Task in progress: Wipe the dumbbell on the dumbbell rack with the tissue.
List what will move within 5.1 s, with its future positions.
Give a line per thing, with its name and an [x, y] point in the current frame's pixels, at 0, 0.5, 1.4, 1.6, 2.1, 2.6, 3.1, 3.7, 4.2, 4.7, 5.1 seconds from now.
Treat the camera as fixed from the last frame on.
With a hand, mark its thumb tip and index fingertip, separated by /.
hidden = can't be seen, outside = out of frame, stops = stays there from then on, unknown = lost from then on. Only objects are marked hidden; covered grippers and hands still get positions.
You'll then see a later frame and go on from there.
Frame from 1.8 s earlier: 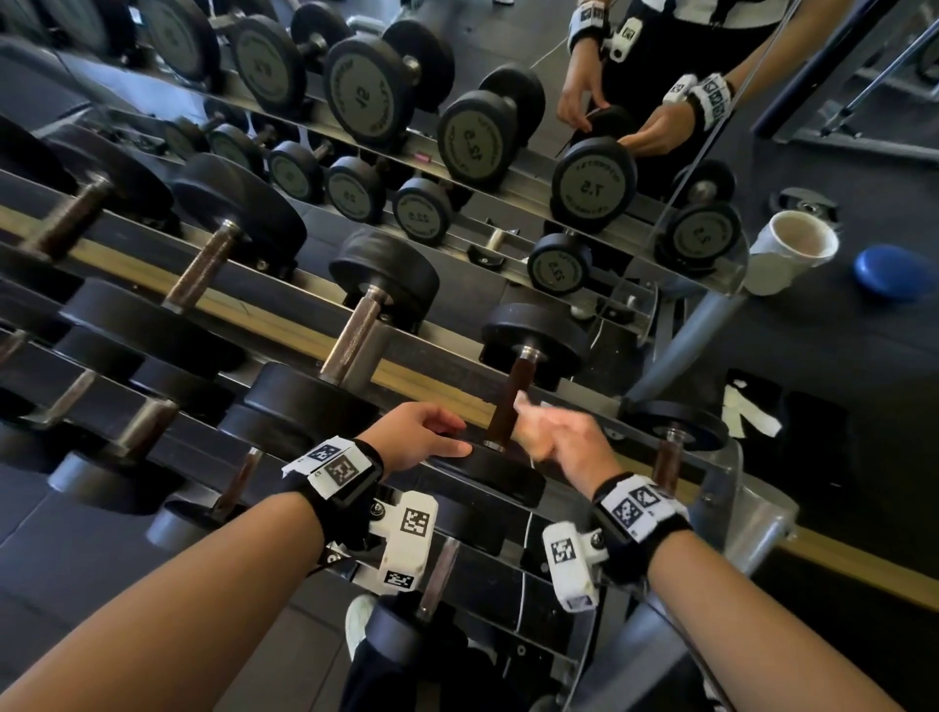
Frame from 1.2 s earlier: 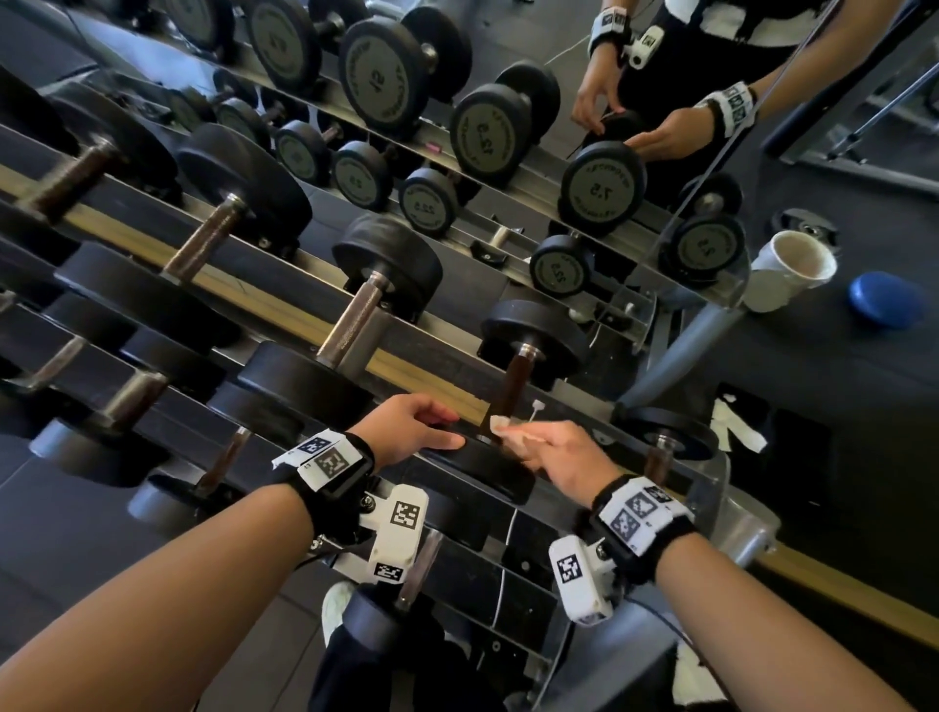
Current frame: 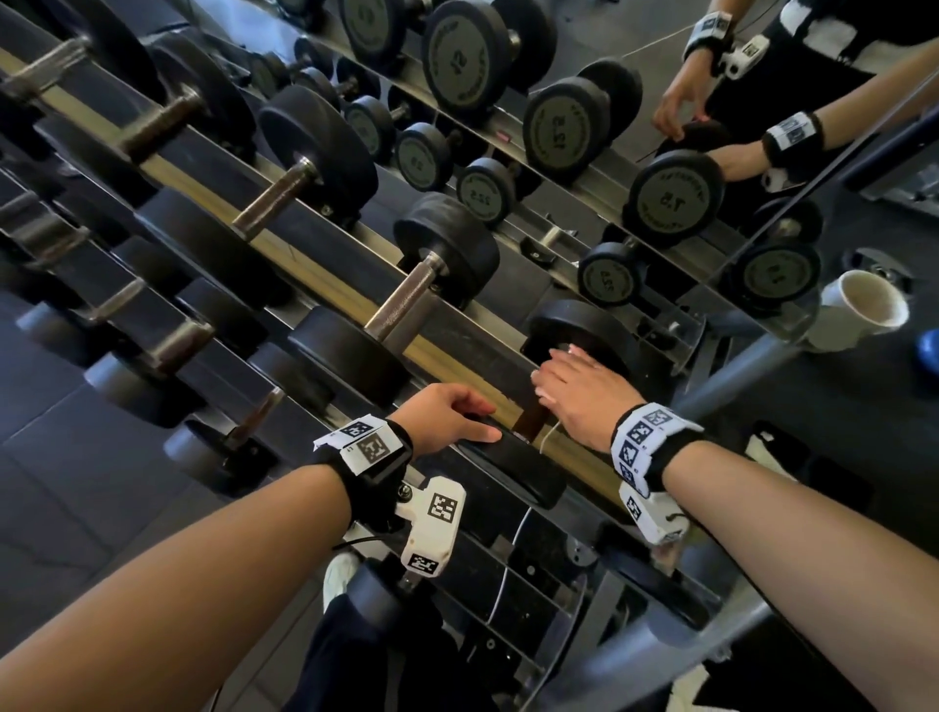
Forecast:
white tissue with orange stains: [527, 398] [531, 392] [710, 498] [692, 497] [654, 539] [663, 537] [666, 542] [689, 542] [711, 508] [755, 534] [734, 513]
left hand: [499, 434]/[497, 409] [498, 434]/[497, 413] [641, 547]/[646, 523] [652, 564]/[635, 536] [648, 573]/[625, 544] [648, 573]/[630, 549] stops
right hand: [546, 400]/[530, 377] [558, 435]/[515, 392] [728, 525]/[701, 488] [715, 531]/[687, 487] [683, 580]/[642, 537] [697, 594]/[648, 551] [705, 592]/[649, 547] [715, 600]/[684, 540] [714, 520]/[697, 496] [767, 533]/[753, 501] [739, 519]/[740, 494]

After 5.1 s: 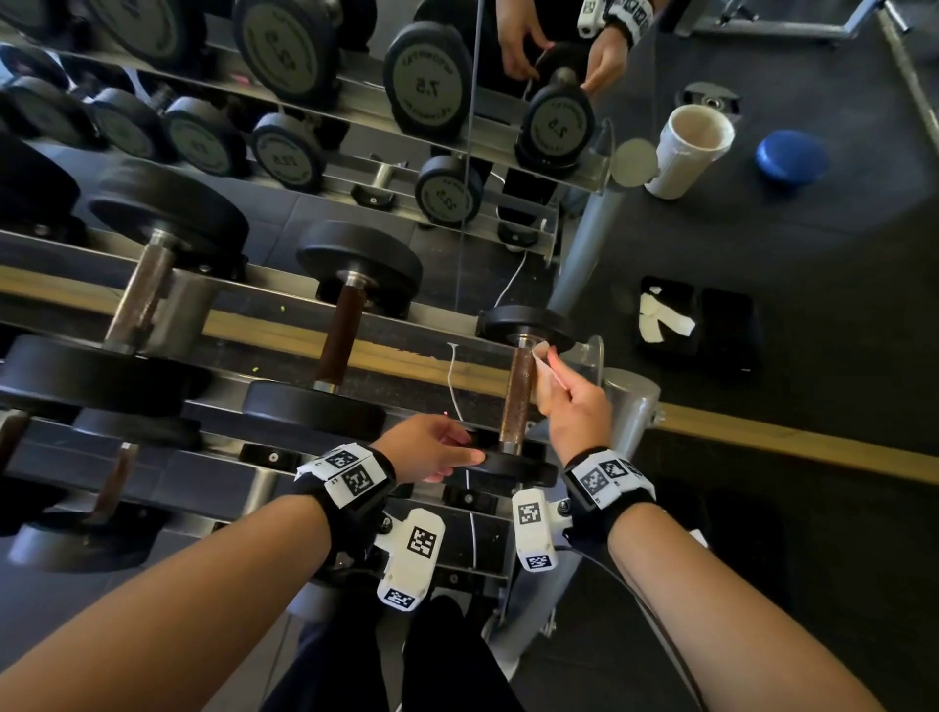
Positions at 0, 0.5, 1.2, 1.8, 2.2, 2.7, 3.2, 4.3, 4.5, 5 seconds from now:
white tissue with orange stains: [544, 367] [531, 362] [537, 369] [535, 368] [548, 355] [528, 401] [531, 410] [497, 400] [506, 357] [505, 367]
right hand: [550, 371]/[543, 348] [522, 390]/[514, 367] [528, 391]/[521, 373] [527, 391]/[517, 372] [548, 373]/[534, 363] [527, 421]/[511, 416] [530, 424]/[514, 406] [529, 450]/[483, 436] [532, 395]/[489, 371] [530, 410]/[488, 395]

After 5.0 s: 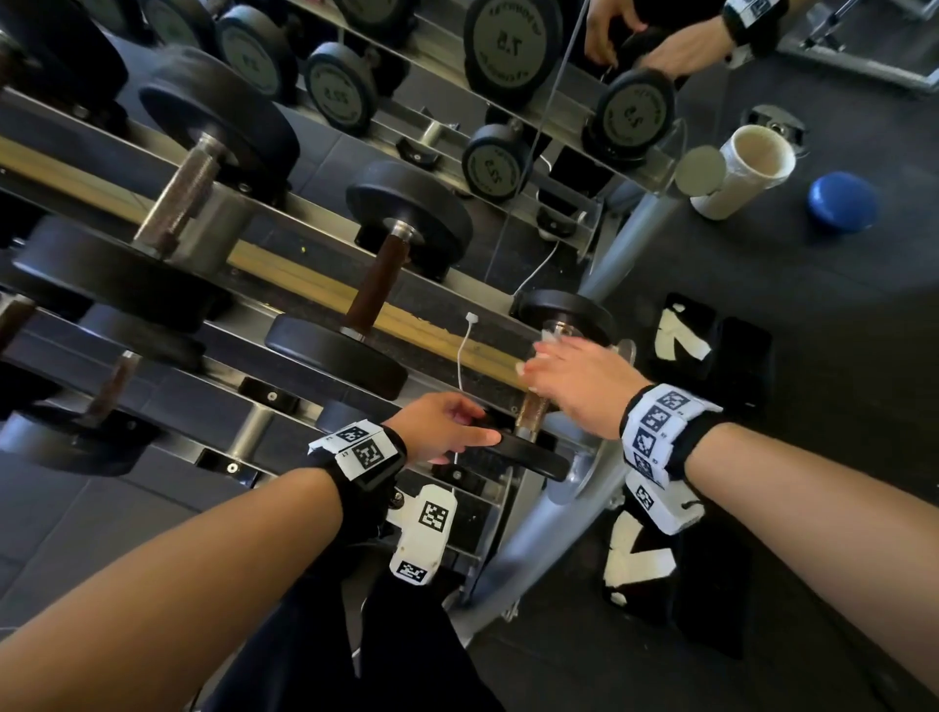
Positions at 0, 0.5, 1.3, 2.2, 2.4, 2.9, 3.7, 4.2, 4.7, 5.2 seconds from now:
white tissue with orange stains: [537, 354] [542, 353] [544, 353] [482, 404] [360, 459] [286, 513] [311, 463] [322, 482] [333, 481] [332, 480]
left hand: [496, 440]/[489, 420] [496, 441]/[488, 422] [500, 438]/[487, 418] [375, 443]/[378, 436] [313, 475]/[326, 420] [264, 497]/[249, 507] [307, 469]/[311, 454] [309, 489]/[296, 466] [296, 518]/[287, 498] [290, 514]/[282, 508]
right hand: [554, 402]/[514, 378] [571, 405]/[517, 362] [588, 411]/[537, 350] [507, 402]/[473, 400] [387, 439]/[366, 452] [304, 500]/[302, 500] [318, 453]/[316, 447] [327, 473]/[322, 468] [345, 484]/[324, 477] [343, 486]/[324, 481]

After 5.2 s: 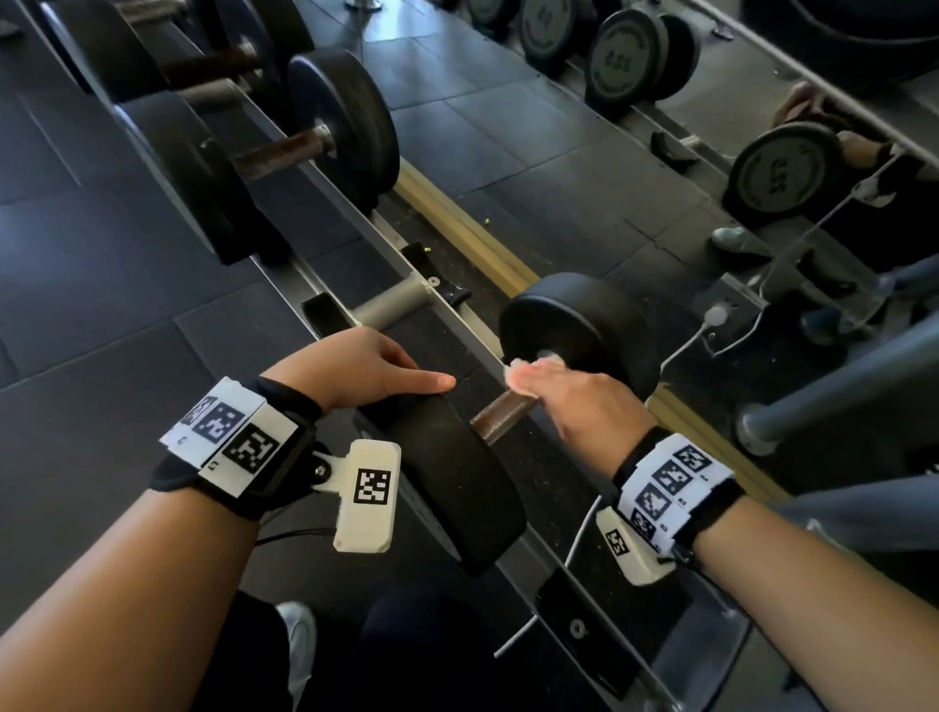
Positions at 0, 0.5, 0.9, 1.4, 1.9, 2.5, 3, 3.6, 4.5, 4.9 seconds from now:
white tissue with orange stains: [521, 377] [496, 392] [514, 385] [502, 405] [508, 415] [564, 422] [516, 436] [510, 433] [524, 360] [491, 400]
left hand: [452, 377]/[425, 380] [456, 403]/[438, 383] [455, 416]/[442, 379] [451, 416]/[436, 382] [452, 417]/[435, 383] [450, 416]/[436, 381] [466, 413]/[442, 385] [458, 420]/[444, 387] [454, 415]/[439, 381] [453, 417]/[437, 383]
right hand: [534, 397]/[506, 374] [521, 421]/[481, 391] [529, 414]/[500, 379] [518, 448]/[492, 405] [520, 469]/[499, 425] [582, 421]/[592, 411] [508, 446]/[502, 423] [506, 457]/[494, 431] [556, 381]/[534, 353] [513, 406]/[490, 394]

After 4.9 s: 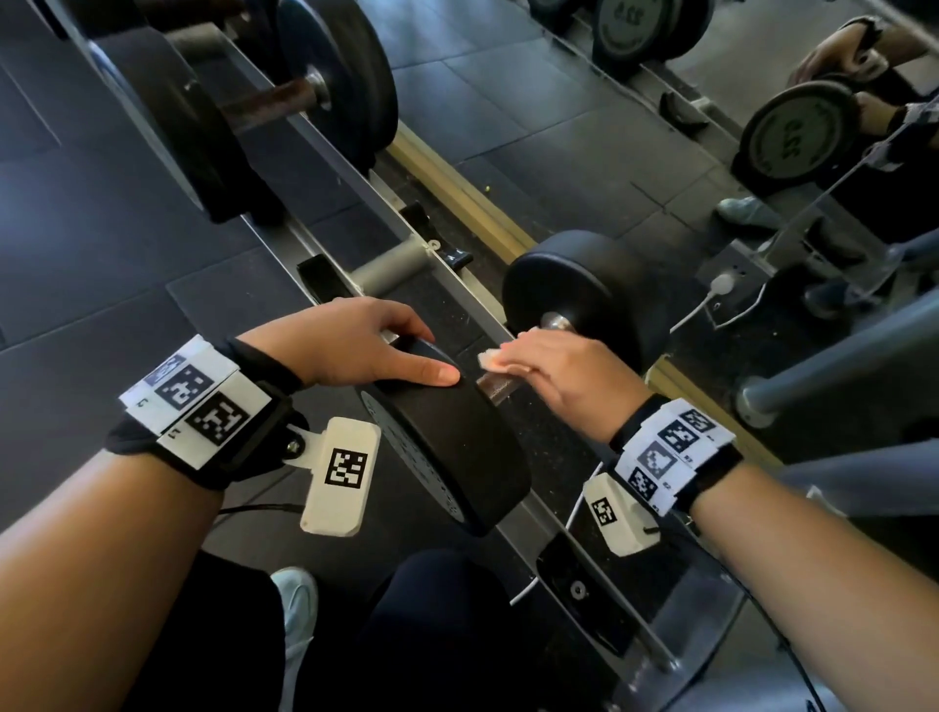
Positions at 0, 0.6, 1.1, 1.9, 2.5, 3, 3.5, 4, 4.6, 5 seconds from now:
white tissue with orange stains: [494, 361] [504, 351] [499, 358] [491, 368] [491, 383] [507, 352] [517, 348] [504, 356] [434, 207] [309, 75]
left hand: [458, 372]/[439, 343] [458, 373]/[440, 347] [459, 373]/[442, 343] [455, 373]/[443, 335] [457, 371]/[444, 324] [457, 372]/[441, 324] [461, 376]/[437, 329] [457, 379]/[434, 337] [294, 181]/[299, 162] [178, 67]/[162, 11]
right hand: [517, 367]/[493, 355] [521, 361]/[500, 346] [477, 364]/[469, 376] [500, 365]/[483, 368] [505, 374]/[472, 381] [540, 370]/[501, 344] [545, 365]/[509, 342] [531, 374]/[496, 353] [447, 181]/[421, 189] [324, 62]/[305, 56]

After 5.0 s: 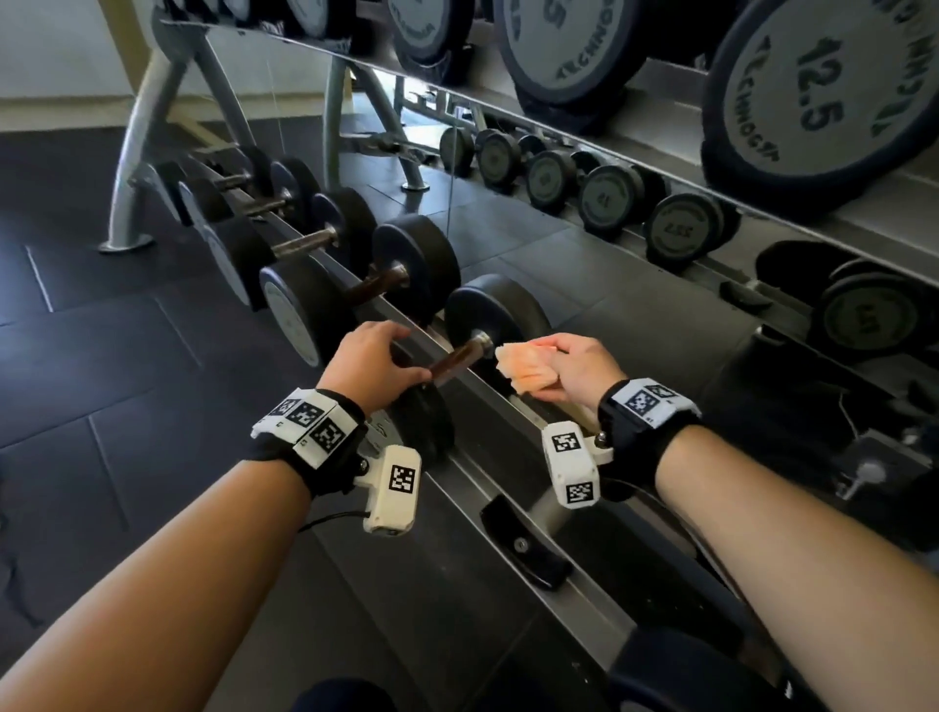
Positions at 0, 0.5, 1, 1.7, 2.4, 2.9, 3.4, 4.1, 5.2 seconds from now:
white tissue with orange stains: [525, 366] [450, 348] [431, 362] [431, 361] [452, 348] [443, 353] hidden hidden hidden
left hand: [428, 376]/[409, 331] [419, 376]/[388, 324] stops
right hand: [536, 354]/[525, 354] [458, 373]/[433, 353] [454, 375]/[425, 360] [441, 368]/[421, 363] [468, 352]/[443, 347] [454, 355]/[436, 353] [443, 347]/[437, 347] [430, 352]/[419, 362] [446, 344]/[437, 355]

